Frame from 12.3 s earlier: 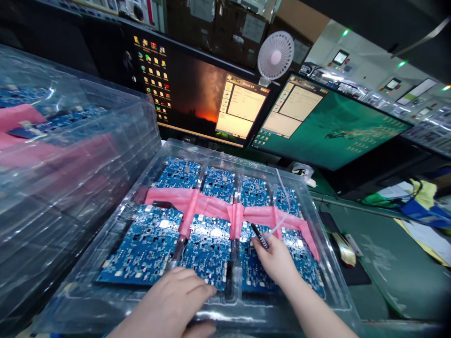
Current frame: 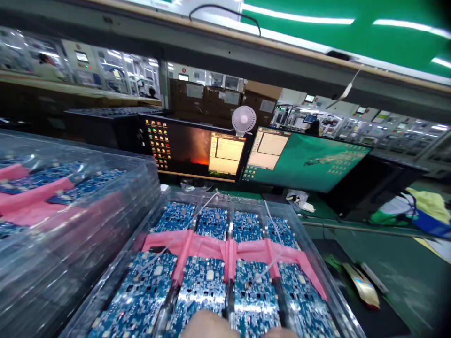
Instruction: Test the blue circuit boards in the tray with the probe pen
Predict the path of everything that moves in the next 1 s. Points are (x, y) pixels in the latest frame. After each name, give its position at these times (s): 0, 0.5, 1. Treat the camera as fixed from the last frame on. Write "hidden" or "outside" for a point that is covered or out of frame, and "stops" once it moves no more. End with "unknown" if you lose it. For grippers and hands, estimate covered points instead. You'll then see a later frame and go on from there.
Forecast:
black probe pen: hidden (302, 319) (288, 300)

